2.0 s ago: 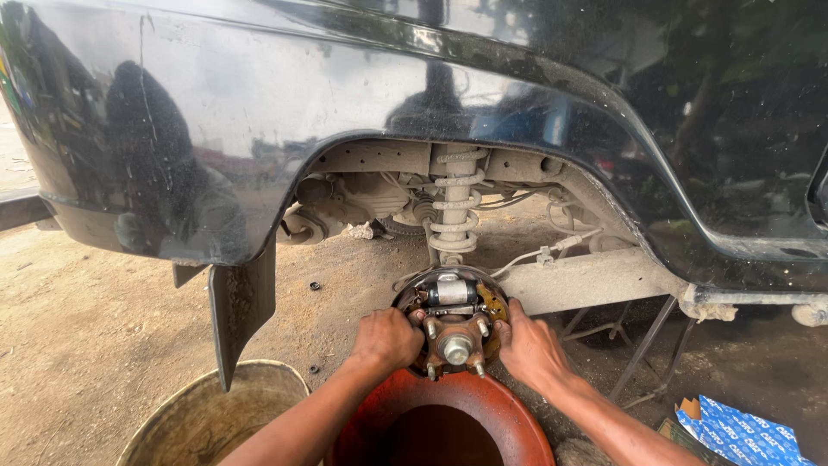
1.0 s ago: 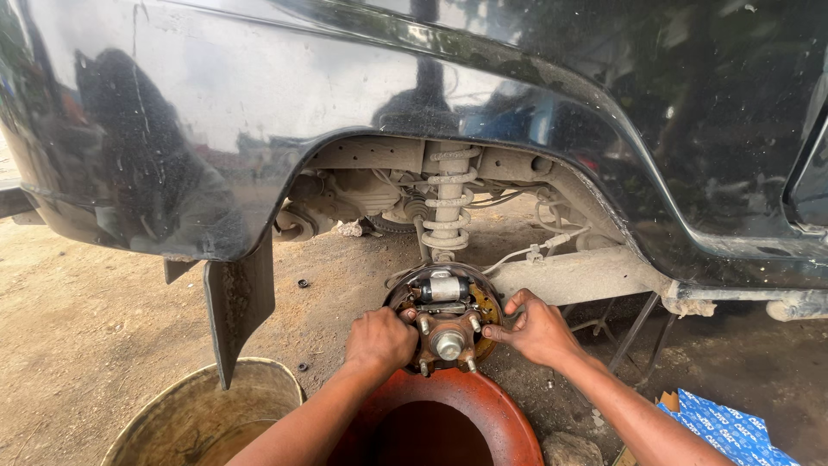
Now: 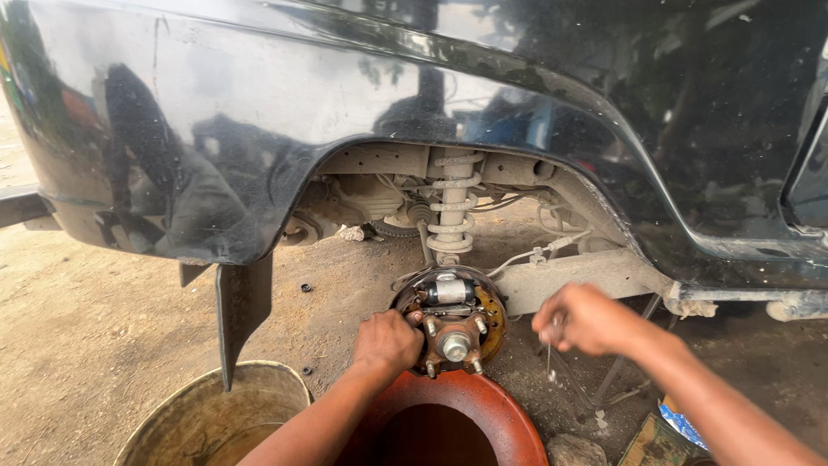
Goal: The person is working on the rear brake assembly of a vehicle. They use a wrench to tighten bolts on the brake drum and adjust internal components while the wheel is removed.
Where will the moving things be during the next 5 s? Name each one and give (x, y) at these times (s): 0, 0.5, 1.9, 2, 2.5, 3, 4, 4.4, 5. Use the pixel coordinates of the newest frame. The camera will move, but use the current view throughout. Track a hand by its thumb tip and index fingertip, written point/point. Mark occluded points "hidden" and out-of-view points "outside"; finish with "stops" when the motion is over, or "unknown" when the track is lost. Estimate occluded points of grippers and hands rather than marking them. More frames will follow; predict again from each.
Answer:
thin metal brake return spring: (551, 339) (457, 307) (436, 313) (434, 314) (425, 311) (422, 311) (428, 308) (431, 307) (449, 311)
left hand: (404, 328)/(394, 341) (406, 329)/(391, 329) (404, 330)/(394, 334) (403, 332)/(395, 341) (404, 332)/(394, 341) (400, 330)/(391, 343) (403, 327)/(390, 321) (409, 328)/(395, 328) (404, 331)/(392, 335)
right hand: (546, 337)/(540, 331) (481, 308)/(472, 304) (466, 320)/(455, 311) (460, 317)/(453, 312) (438, 313)/(456, 302) (432, 311)/(456, 305) (414, 307)/(434, 297) (446, 314)/(462, 301) (469, 313)/(470, 298)

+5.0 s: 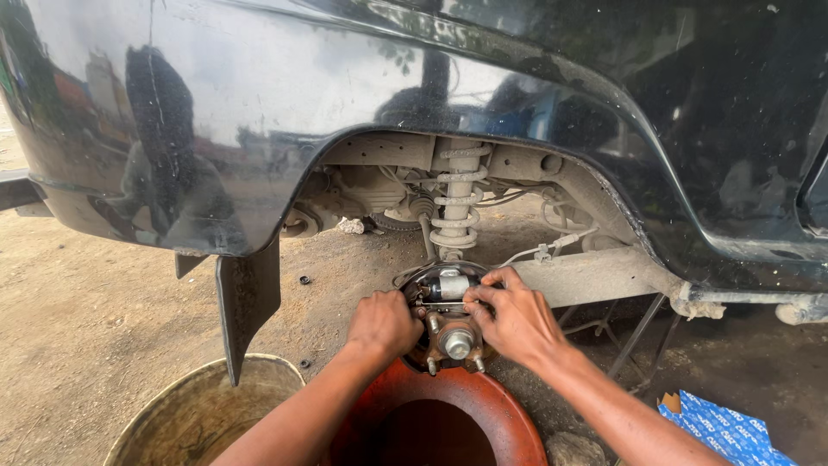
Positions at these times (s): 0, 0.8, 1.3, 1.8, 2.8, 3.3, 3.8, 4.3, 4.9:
green-handled screwdriver: hidden hidden hidden hidden hidden hidden outside outside (572, 357)
thin metal brake return spring: (452, 304) (467, 304) (481, 305) (482, 301) (483, 301) (485, 301) (488, 301) (490, 302) (491, 307)
curved yellowish brake shoe: hidden hidden (498, 312) (495, 308) (499, 312) (514, 320) stops
left hand: (405, 323)/(392, 328) (443, 325)/(457, 308) (456, 315)/(469, 308) (453, 315)/(455, 314) (456, 315)/(468, 310) (457, 317)/(478, 300) (457, 317)/(470, 308) (462, 316)/(470, 314) (471, 317)/(493, 296)
right hand: (471, 307)/(473, 292) (475, 317)/(470, 298) (505, 329)/(510, 313) (507, 324)/(507, 306) (494, 322)/(504, 307) (559, 375)/(568, 363) outside outside (569, 365)/(570, 366)

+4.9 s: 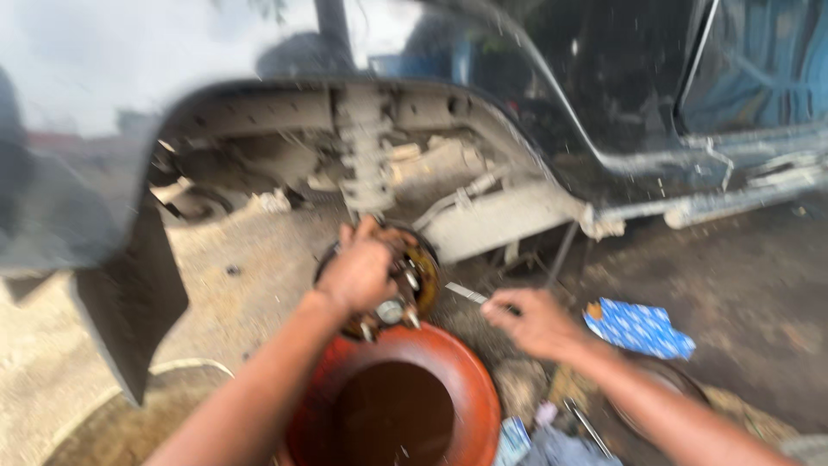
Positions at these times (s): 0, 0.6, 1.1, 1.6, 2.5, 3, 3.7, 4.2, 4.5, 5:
green-handled screwdriver: (489, 302) (436, 306) (441, 300) (425, 298) (421, 291) (418, 294) (409, 293) (412, 302) (414, 312) (414, 313)
left hand: (385, 285)/(404, 260) (394, 289)/(404, 262) (392, 289)/(403, 268) (390, 290)/(402, 272) (390, 293)/(428, 244) (390, 296)/(435, 264) (397, 296)/(432, 263) (380, 286)/(425, 263) (378, 308)/(431, 259) (388, 296)/(426, 266)
right hand: (487, 309)/(491, 310) (436, 301)/(447, 330) (444, 298)/(457, 328) (429, 299)/(432, 332) (419, 310)/(413, 324) (414, 301)/(405, 320) (407, 300)/(401, 312) (419, 301)/(412, 310) stops

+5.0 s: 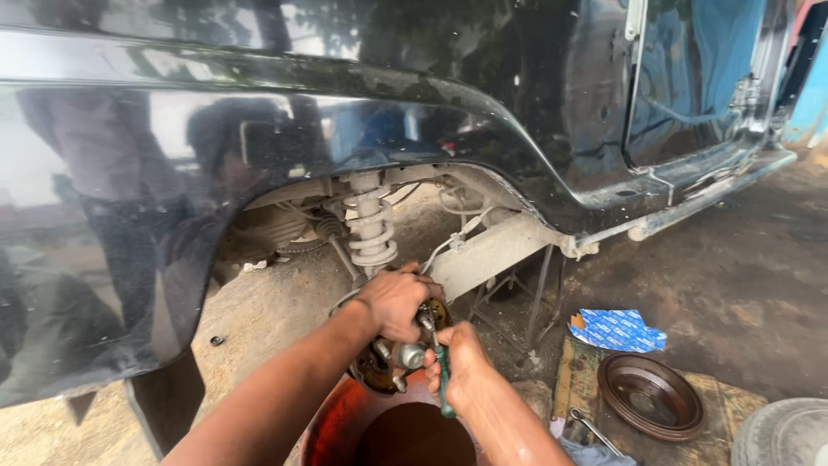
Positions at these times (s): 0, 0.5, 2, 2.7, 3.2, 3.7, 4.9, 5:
green-handled screwdriver: (437, 349) (431, 339) (464, 336) (457, 302) (448, 298) stops
left hand: (411, 337)/(439, 302) (421, 331)/(408, 312) (414, 332)/(439, 300) (388, 346)/(388, 296) (354, 368)/(370, 339) (361, 360)/(369, 332) (350, 373)/(338, 380) (352, 377)/(337, 383)
right hand: (442, 339)/(439, 345) (430, 348)/(423, 366) (464, 344)/(466, 330) (447, 322)/(450, 303) (445, 316)/(450, 309) (440, 319)/(445, 310) stops

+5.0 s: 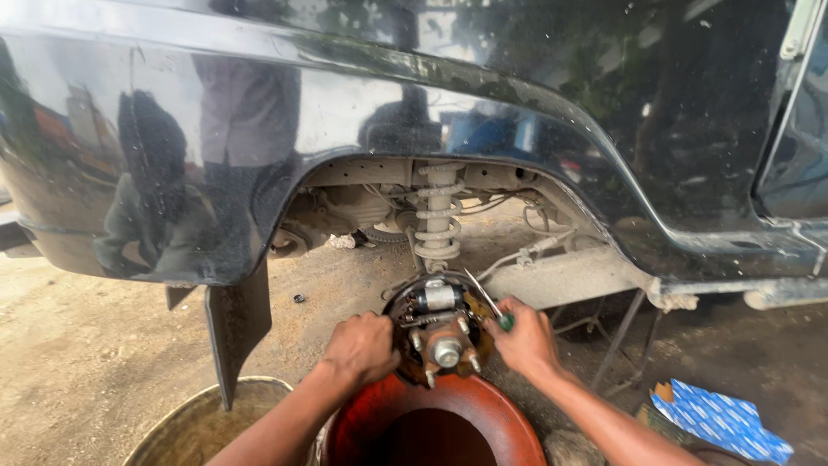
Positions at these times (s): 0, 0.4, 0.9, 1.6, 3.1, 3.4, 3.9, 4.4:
green-handled screwdriver: (493, 307) (489, 312) (490, 314) (491, 304) (488, 309) (500, 301) (475, 309) (463, 319)
curved rusty brake shoe: (400, 339) (400, 346) (402, 350) (402, 344) (402, 345) (404, 349) (404, 349) (404, 356)
curved yellowish brake shoe: (480, 317) (478, 322) (478, 325) (479, 318) (477, 326) (480, 318) (477, 334) hidden
left hand: (383, 349)/(370, 350) (379, 339)/(402, 306) (387, 340)/(411, 318) (380, 336)/(415, 312) (392, 328)/(416, 315) (387, 332)/(415, 314) (395, 326)/(413, 312) (394, 328)/(409, 316)
right hand: (485, 318)/(491, 313) (486, 326)/(491, 311) (490, 324)/(491, 316) (487, 324)/(491, 310) (477, 322)/(479, 312) (484, 318)/(486, 315) (475, 319)/(474, 304) (476, 321)/(473, 308)

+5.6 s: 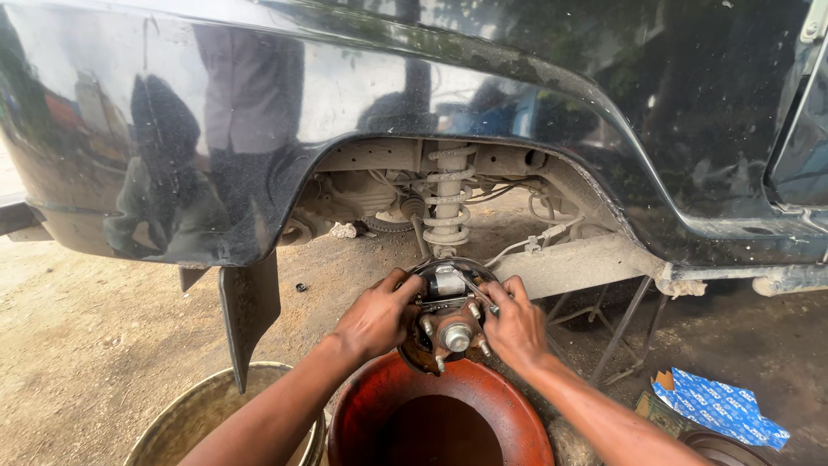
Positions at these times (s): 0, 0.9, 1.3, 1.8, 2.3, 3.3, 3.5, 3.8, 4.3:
green-handled screwdriver: (483, 296) (422, 308) (424, 287) (502, 268) (456, 277) (471, 265) (517, 256) (518, 282) (508, 283)
thin metal brake return spring: (441, 306) (441, 306) (441, 306) (441, 306) (441, 306) (445, 286) (443, 294) (447, 299) (471, 295)
left hand: (403, 313)/(418, 288) (395, 335)/(383, 343) (405, 324)/(383, 332) (406, 328)/(383, 336) (395, 331)/(380, 328) (439, 290)/(437, 295) (419, 292)/(425, 290) (418, 285)/(434, 280) (432, 296)/(450, 284)
right hand: (494, 308)/(483, 289) (451, 311)/(445, 303) (420, 292)/(411, 279) (490, 287)/(488, 287) (458, 291)/(457, 280) (467, 286)/(465, 270) (501, 282)/(503, 275) (507, 307)/(511, 298) (497, 308)/(506, 297)

